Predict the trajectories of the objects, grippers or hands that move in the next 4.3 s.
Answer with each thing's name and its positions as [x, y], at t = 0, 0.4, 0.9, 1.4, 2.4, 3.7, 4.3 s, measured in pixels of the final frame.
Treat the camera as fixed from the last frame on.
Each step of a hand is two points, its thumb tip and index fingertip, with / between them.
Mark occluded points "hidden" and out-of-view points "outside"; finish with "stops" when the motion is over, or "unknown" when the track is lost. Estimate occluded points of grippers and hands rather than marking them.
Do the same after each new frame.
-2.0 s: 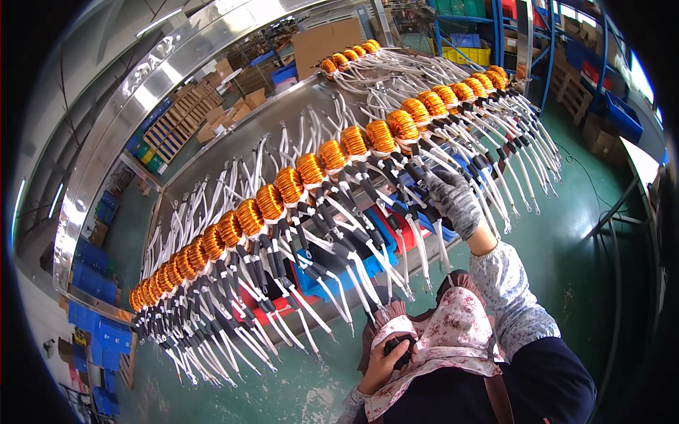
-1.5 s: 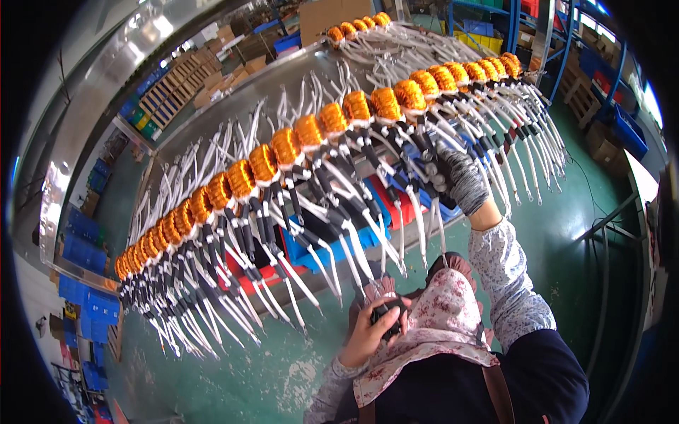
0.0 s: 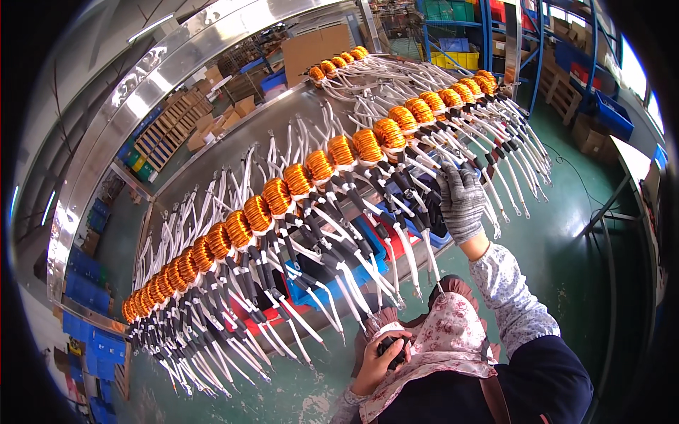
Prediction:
bunch of black sleeve tubes: [394, 351] [389, 352] [393, 352] [393, 354] [390, 356] outside [376, 321]
left hand: [401, 340]/[409, 336] [397, 342]/[405, 337] [400, 343]/[409, 338] [402, 345]/[410, 339] [396, 350]/[403, 337] outside [396, 320]/[348, 274]
right hand: [444, 178]/[447, 166] [454, 188]/[456, 176] [436, 165]/[426, 180] [427, 180]/[434, 176] [433, 169]/[427, 182] [456, 238]/[445, 248] [402, 312]/[397, 290]

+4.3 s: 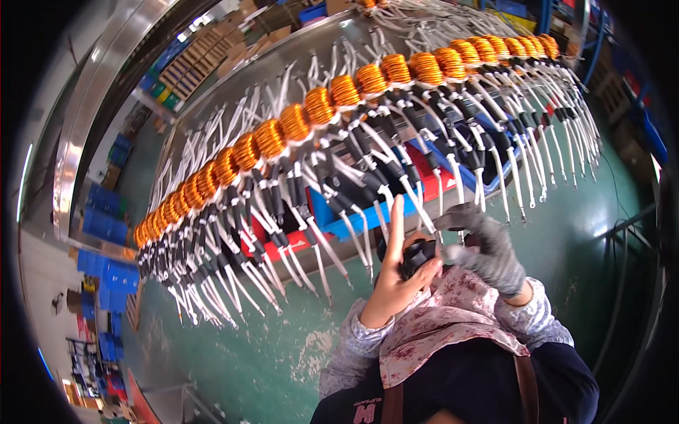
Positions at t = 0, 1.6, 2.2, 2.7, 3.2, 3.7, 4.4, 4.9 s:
bunch of black sleeve tubes: [418, 258] [423, 314] [421, 307] [428, 305] [424, 301] [432, 271] [408, 297] [418, 302]
left hand: [440, 262]/[395, 199] [435, 320]/[440, 304] [436, 313]/[437, 298] [440, 311]/[441, 301] [436, 300]/[438, 295] [445, 267]/[449, 258] [422, 292]/[425, 287] [431, 296]/[434, 292]
right hand: [451, 253]/[448, 226] [508, 100]/[497, 106] [509, 103]/[505, 107] [508, 104]/[500, 112] [514, 95]/[508, 107] [456, 254]/[446, 240] [524, 117]/[528, 109] [508, 119]/[509, 109]

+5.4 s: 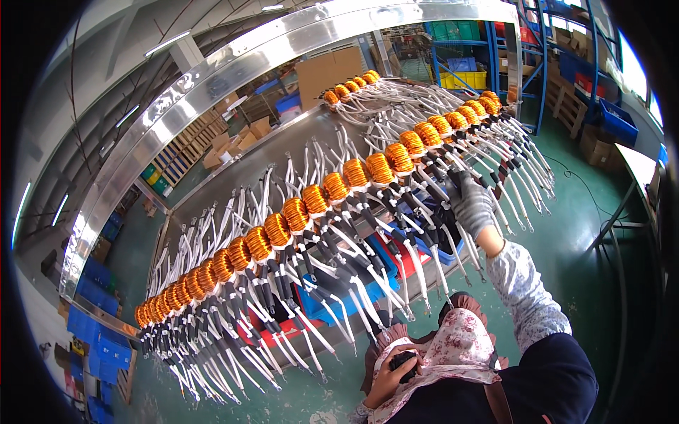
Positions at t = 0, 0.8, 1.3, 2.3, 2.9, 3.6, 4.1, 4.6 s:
bunch of black sleeve tubes: [403, 365] [406, 368] [409, 370] [414, 369] [393, 349] [405, 357] [410, 375] [415, 369]
left hand: [414, 359]/[417, 350] [417, 363]/[418, 352] [418, 365]/[420, 356] [423, 366]/[425, 359] [404, 345]/[400, 336] [419, 351]/[418, 349] [423, 379]/[423, 368] [427, 372]/[428, 362]
right hand: [451, 180]/[456, 175] [448, 179]/[448, 186] [451, 172]/[448, 179] [453, 166]/[449, 171] [469, 183]/[458, 191] [481, 204]/[466, 210] [473, 174]/[474, 168] [460, 154]/[453, 162]

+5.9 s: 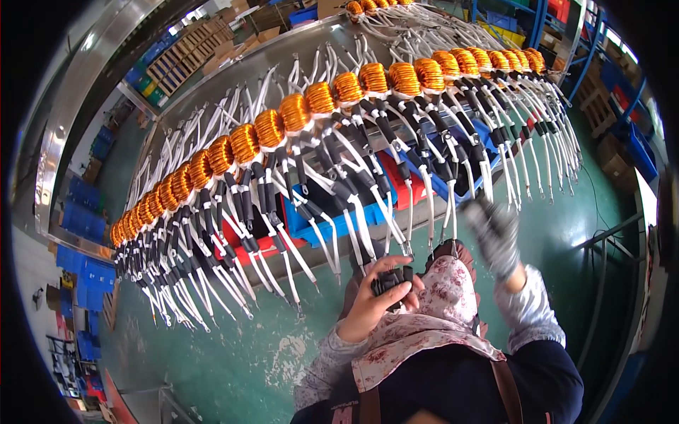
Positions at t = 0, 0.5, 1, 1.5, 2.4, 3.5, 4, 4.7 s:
bunch of black sleeve tubes: [392, 284] [384, 297] [371, 307] [381, 310] [388, 310] [392, 311] [395, 313] [387, 291]
left hand: [408, 287]/[409, 263] [401, 294]/[401, 280] [387, 304]/[386, 295] [395, 307]/[397, 299] [403, 309]/[404, 300] [408, 313]/[407, 307] [406, 318]/[411, 304] [415, 305]/[396, 260]
right hand: [469, 211]/[464, 200] [510, 145]/[493, 144] [493, 111]/[487, 116] [489, 103]/[483, 113] [491, 93]/[489, 105] [492, 101]/[482, 99] [487, 101]/[479, 99] [406, 294]/[408, 279]

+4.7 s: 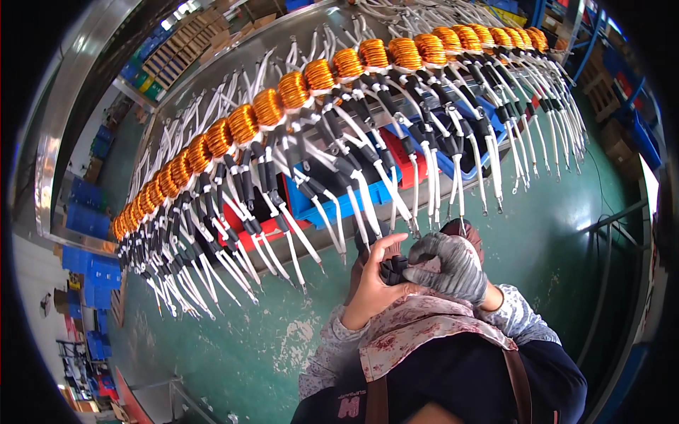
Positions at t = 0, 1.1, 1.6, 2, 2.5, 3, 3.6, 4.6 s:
bunch of black sleeve tubes: [395, 270] [403, 299] [404, 292] [403, 292] [404, 292] [403, 293] [404, 290] [399, 286]
left hand: [423, 284]/[403, 237] [420, 307]/[420, 291] [419, 300]/[419, 282] [416, 299]/[417, 282] [418, 301]/[418, 282] [417, 300]/[417, 282] [419, 297]/[421, 280] [407, 278]/[410, 281]
right hand: [414, 273]/[416, 257] [531, 92]/[527, 93] [522, 84]/[517, 84] [520, 81]/[514, 86] [514, 72]/[509, 77] [510, 69]/[508, 78] [511, 69]/[512, 72] [498, 158]/[496, 150]

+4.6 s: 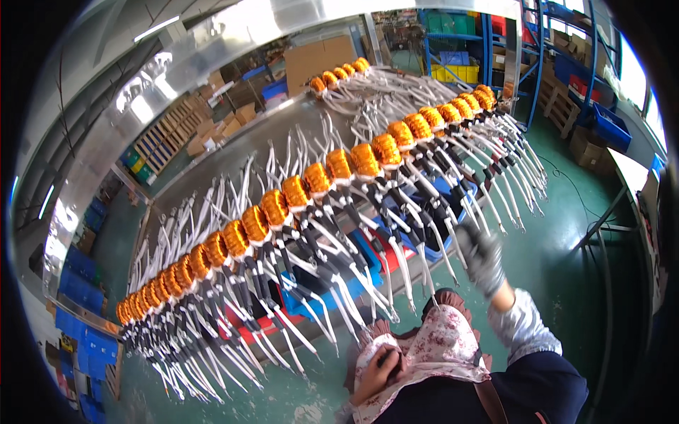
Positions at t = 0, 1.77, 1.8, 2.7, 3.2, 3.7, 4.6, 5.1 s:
bunch of black sleeve tubes: [389, 361] [388, 362] [388, 362] [393, 359] [394, 359] [397, 360] [391, 364] [406, 378]
left hand: [395, 354]/[399, 356] [396, 352]/[400, 343] [397, 352]/[401, 343] [403, 351]/[408, 345] [404, 354]/[407, 347] [407, 354]/[409, 346] [404, 361]/[405, 351] [419, 383]/[418, 378]
right hand: [456, 238]/[454, 229] [484, 156]/[486, 149] [482, 153]/[484, 146] [467, 141]/[468, 135] [475, 149]/[481, 143] [458, 135]/[454, 137] [479, 163]/[475, 170] [412, 337]/[416, 325]

